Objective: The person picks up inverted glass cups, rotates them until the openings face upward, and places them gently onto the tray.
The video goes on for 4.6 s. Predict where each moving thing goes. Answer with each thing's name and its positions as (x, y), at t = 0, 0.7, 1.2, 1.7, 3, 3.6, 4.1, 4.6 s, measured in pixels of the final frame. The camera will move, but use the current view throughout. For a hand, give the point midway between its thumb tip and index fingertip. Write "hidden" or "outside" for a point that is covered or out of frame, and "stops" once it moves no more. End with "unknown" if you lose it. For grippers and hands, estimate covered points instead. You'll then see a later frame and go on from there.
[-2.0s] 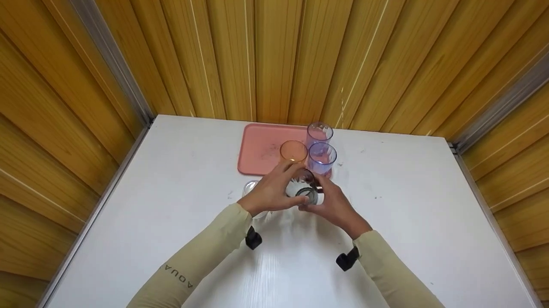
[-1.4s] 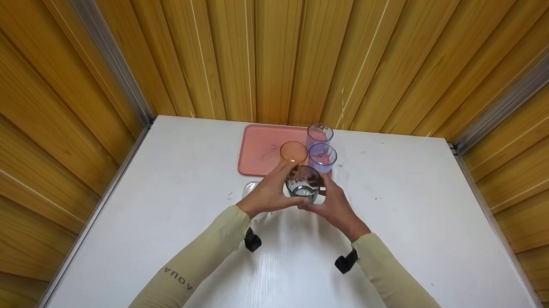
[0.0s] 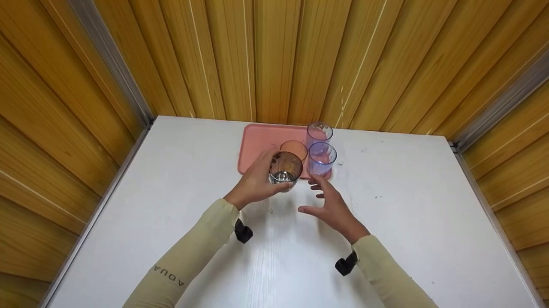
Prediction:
dark smoky gray glass cup: (285, 170) (276, 164) (272, 160) (268, 156) (264, 155) stops
left hand: (291, 169) (284, 165) (279, 161) (274, 158) (269, 155) (266, 154) (266, 152) (269, 158)
right hand: (307, 193) (305, 196) (306, 198) (306, 199) (315, 201) stops

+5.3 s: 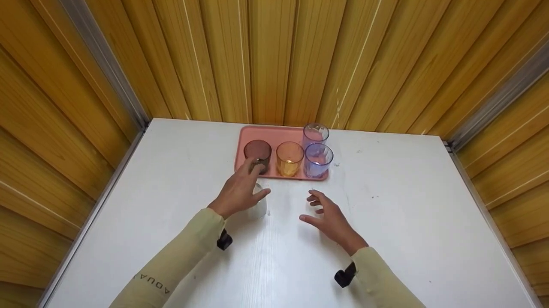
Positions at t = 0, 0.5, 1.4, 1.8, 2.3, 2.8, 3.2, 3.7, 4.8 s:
clear colorless glass cup: (255, 204) (256, 208) (276, 212) (286, 213) (290, 211) (290, 210) (289, 207) (291, 203) (289, 201)
left hand: (272, 182) (274, 194) (290, 198) (300, 199) (300, 198) (300, 197) (298, 196) (300, 197) (303, 194)
right hand: (309, 206) (309, 207) (304, 209) (300, 206) (292, 204) (291, 202) (291, 204) (290, 208) (287, 204)

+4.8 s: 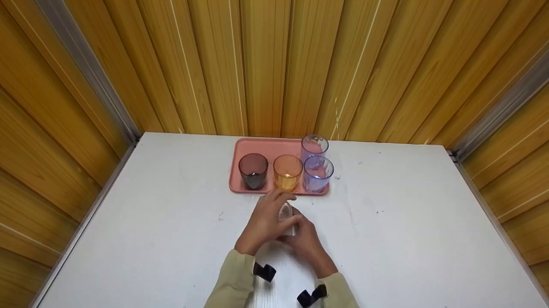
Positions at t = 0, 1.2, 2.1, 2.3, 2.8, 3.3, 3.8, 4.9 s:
clear colorless glass cup: (288, 219) (289, 208) (289, 204) (288, 203) (287, 199) (291, 199) stops
left hand: (303, 210) (299, 196) (292, 189) (292, 189) (283, 184) (287, 187) (300, 201) (301, 201)
right hand: (286, 222) (292, 212) (299, 208) (300, 208) (311, 201) (316, 201) stops

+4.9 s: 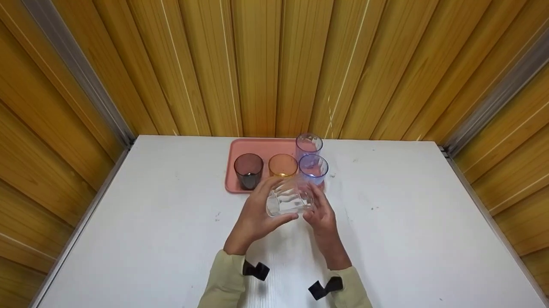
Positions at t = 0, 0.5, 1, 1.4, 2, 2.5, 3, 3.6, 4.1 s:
clear colorless glass cup: (289, 198) (292, 198) (293, 204) (292, 199) (290, 198) (291, 203) (291, 203) (288, 194) (281, 172)
left hand: (296, 199) (298, 199) (297, 198) (294, 195) (296, 198) (300, 207) (302, 211) (301, 201) (292, 179)
right hand: (312, 198) (308, 200) (306, 202) (301, 204) (297, 207) (295, 207) (296, 208) (299, 202) (301, 200)

